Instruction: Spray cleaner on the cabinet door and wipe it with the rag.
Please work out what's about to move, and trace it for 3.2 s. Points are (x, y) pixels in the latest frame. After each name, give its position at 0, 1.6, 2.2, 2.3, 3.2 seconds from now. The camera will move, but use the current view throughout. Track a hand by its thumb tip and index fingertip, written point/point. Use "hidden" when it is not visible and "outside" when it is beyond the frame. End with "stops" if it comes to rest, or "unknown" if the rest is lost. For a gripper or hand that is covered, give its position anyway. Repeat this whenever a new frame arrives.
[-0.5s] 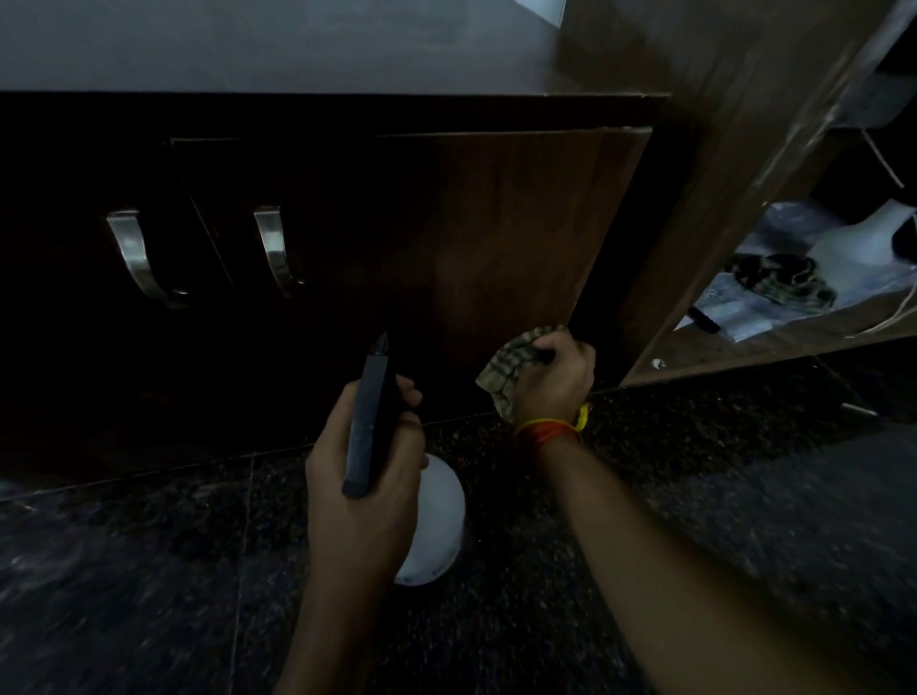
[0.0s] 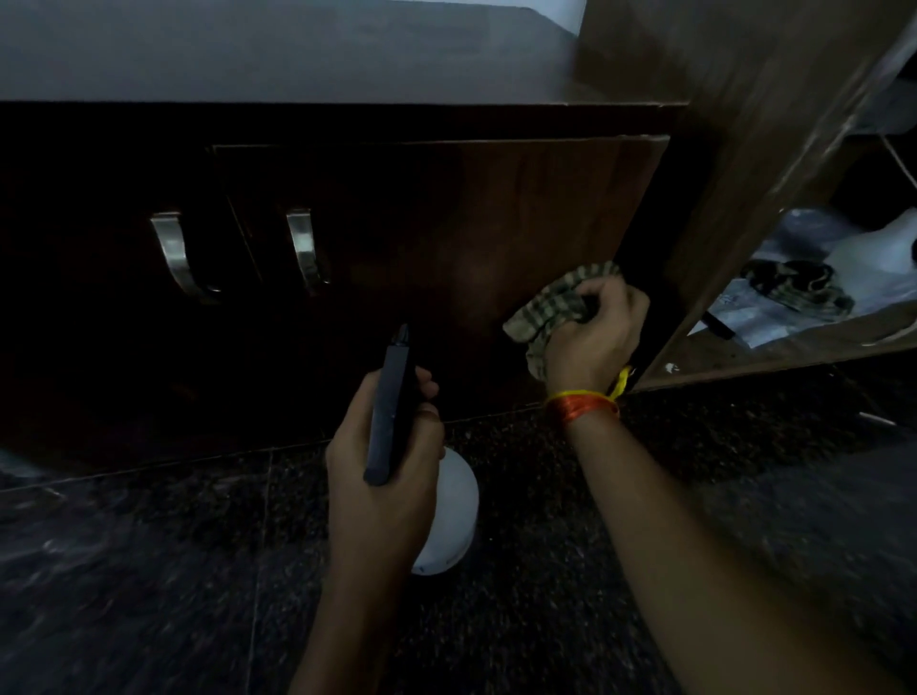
white spray bottle with dark trigger head: (418, 470) (383, 474) (388, 475) (383, 476) (295, 484)
green checkered rag: (556, 312) (594, 192) (610, 203) (610, 188) (323, 168)
left hand: (434, 399)/(430, 381) (393, 399)/(400, 379) (396, 400)/(403, 370) (392, 403)/(401, 373) (303, 404)/(315, 392)
right hand: (581, 330)/(575, 297) (640, 205)/(636, 146) (650, 217)/(646, 163) (657, 191)/(662, 129) (345, 174)/(321, 141)

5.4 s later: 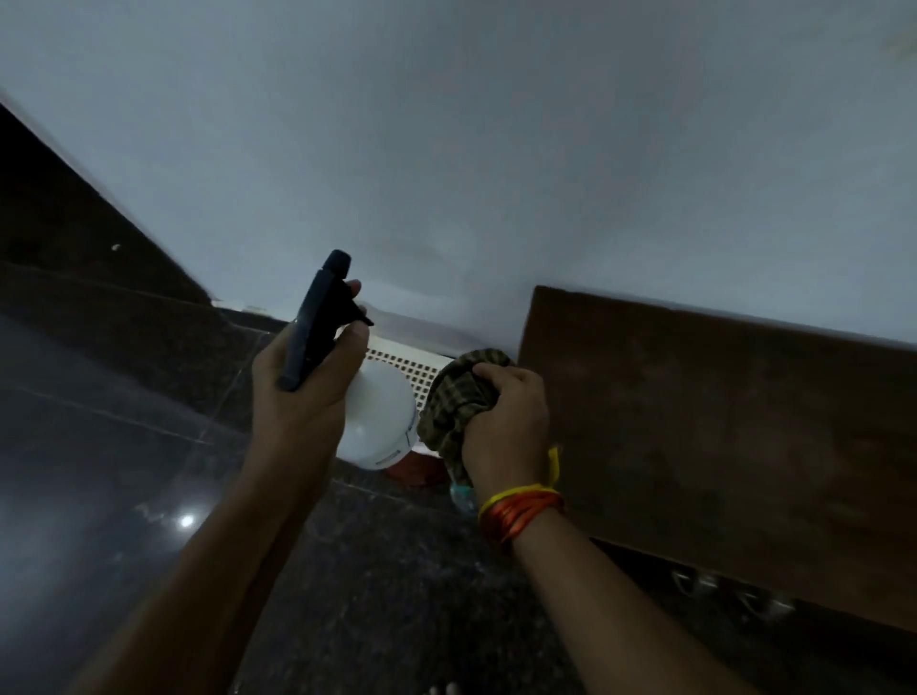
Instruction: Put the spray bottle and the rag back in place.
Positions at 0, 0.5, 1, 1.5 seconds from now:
white spray bottle with dark trigger head: (355, 378) (326, 350) (344, 361) (348, 365)
green checkered rag: (456, 401) (399, 375) (407, 388) (412, 385)
left hand: (359, 322)/(354, 281) (338, 319)/(337, 301) (351, 334)/(352, 318) (359, 345)/(355, 322)
right hand: (493, 403)/(483, 359) (414, 378)/(420, 352) (416, 390)/(427, 364) (402, 412)/(433, 372)

